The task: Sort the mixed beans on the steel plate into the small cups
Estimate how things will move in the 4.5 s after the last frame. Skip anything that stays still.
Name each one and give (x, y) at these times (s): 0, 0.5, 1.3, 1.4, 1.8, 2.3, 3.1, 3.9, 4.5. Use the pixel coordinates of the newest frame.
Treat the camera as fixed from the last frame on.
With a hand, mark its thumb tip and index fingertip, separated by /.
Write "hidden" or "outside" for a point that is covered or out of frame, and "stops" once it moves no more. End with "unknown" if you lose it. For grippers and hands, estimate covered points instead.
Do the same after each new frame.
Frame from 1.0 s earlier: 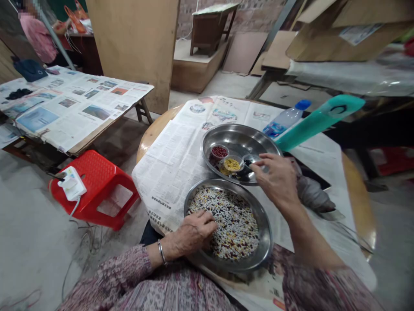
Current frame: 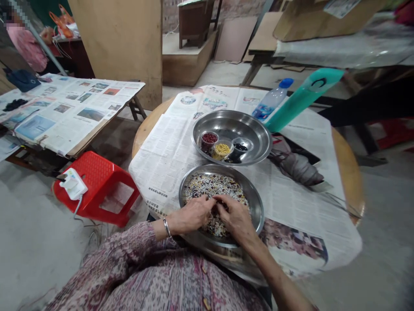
left hand: (208, 210)/(215, 206) (229, 203)/(226, 184) (216, 213)/(219, 214) (215, 207)/(215, 205) (212, 198)/(215, 193) (213, 213)/(218, 211) (215, 202)/(217, 195) (237, 206)/(244, 202) (209, 219)/(208, 199)
right hand: (219, 202)/(213, 198) (248, 212)/(236, 201) (245, 211)/(237, 202) (244, 210)/(236, 201) (227, 199)/(219, 190) (225, 214)/(216, 206) (229, 201)/(226, 194) (254, 210)/(245, 200) (239, 208)/(236, 200)

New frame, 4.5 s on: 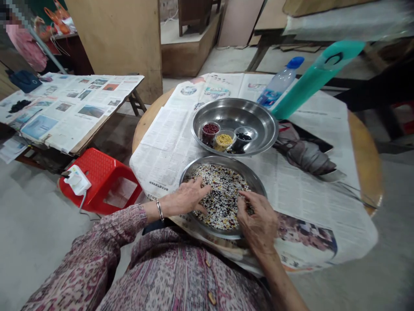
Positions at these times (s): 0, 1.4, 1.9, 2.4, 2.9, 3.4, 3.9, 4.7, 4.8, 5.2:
red bean: hidden hidden hidden hidden hidden hidden hidden hidden (211, 197) (215, 154)
left hand: (210, 211)/(209, 192) (231, 187)/(237, 186) (218, 219)/(220, 205) (213, 187)/(216, 187) (201, 208)/(196, 206) (203, 212)/(200, 197) (204, 215)/(196, 203) stops
right hand: (241, 200)/(238, 191) (255, 200)/(250, 187) (255, 200)/(250, 188) (253, 199)/(248, 188) (213, 209)/(210, 208) (202, 187)/(200, 180) (214, 191)/(212, 186) (221, 193)/(217, 189) (215, 200)/(210, 196) (215, 156)/(214, 155)

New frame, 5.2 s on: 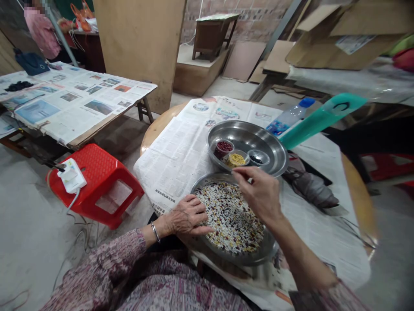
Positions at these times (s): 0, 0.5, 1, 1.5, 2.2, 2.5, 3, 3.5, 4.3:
red bean: (233, 171) (220, 147) hidden hidden hidden hidden hidden hidden hidden
left hand: (213, 233)/(203, 221) (214, 234)/(201, 222) (214, 233)/(201, 222) (213, 230)/(205, 219) (212, 228)/(206, 217) (214, 238)/(216, 223) (226, 210)/(227, 211) (230, 234)/(233, 232) (245, 157)/(242, 162)
right hand: (233, 172)/(230, 171) (221, 147)/(221, 147) (226, 175)/(223, 176) (235, 201)/(229, 199) (235, 211)/(232, 204) (230, 218)/(223, 209) (241, 219)/(237, 210) (247, 223)/(237, 216) (245, 220)/(240, 216)

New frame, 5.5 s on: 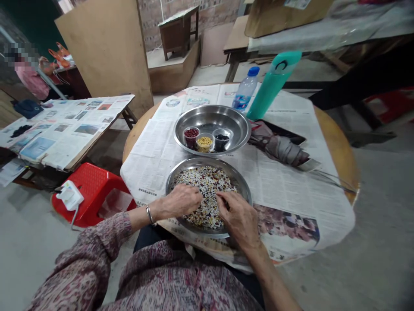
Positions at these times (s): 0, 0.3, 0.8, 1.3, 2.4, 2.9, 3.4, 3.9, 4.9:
left hand: (199, 203)/(195, 203) (217, 189)/(212, 171) (195, 194)/(196, 189) (209, 211)/(214, 209) (208, 205)/(214, 204) (208, 192)/(207, 185) (221, 213)/(224, 213) (197, 216)/(196, 199) (185, 198)/(186, 200)
right hand: (218, 197)/(215, 195) (227, 196)/(221, 188) (225, 194)/(221, 186) (229, 193)/(224, 184) (225, 193)/(222, 187) (233, 193)/(227, 185) (232, 193)/(228, 186) (227, 194)/(224, 187) (218, 194)/(217, 191)

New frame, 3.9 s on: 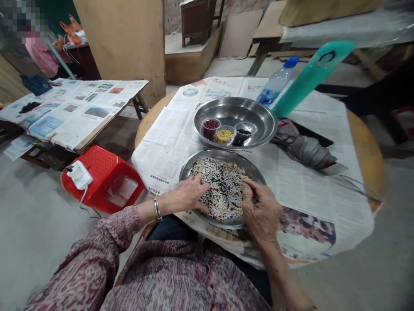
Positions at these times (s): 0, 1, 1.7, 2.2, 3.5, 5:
left hand: (209, 206)/(209, 190) (200, 187)/(199, 190) (198, 186)/(198, 189) (198, 186)/(197, 190) (198, 187)/(199, 186) (200, 189)/(201, 185)
right hand: (246, 188)/(242, 181) (233, 188)/(231, 184) (218, 190)/(214, 186) (211, 198)/(208, 192) (206, 203)/(201, 196) (213, 179)/(209, 173)

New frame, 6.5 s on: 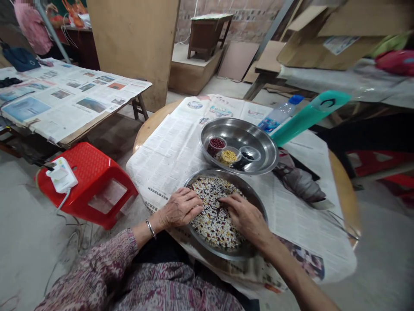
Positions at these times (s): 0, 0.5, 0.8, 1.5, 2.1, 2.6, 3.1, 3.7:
black bean: (220, 200) (232, 185) (251, 156) (244, 155) hidden hidden hidden hidden
right hand: (226, 206)/(217, 202) (234, 187)/(231, 186) (252, 154)/(251, 157) (246, 155)/(248, 157) (219, 212)/(218, 214) (217, 184)/(214, 182) (222, 212)/(219, 214) (227, 210)/(219, 208)

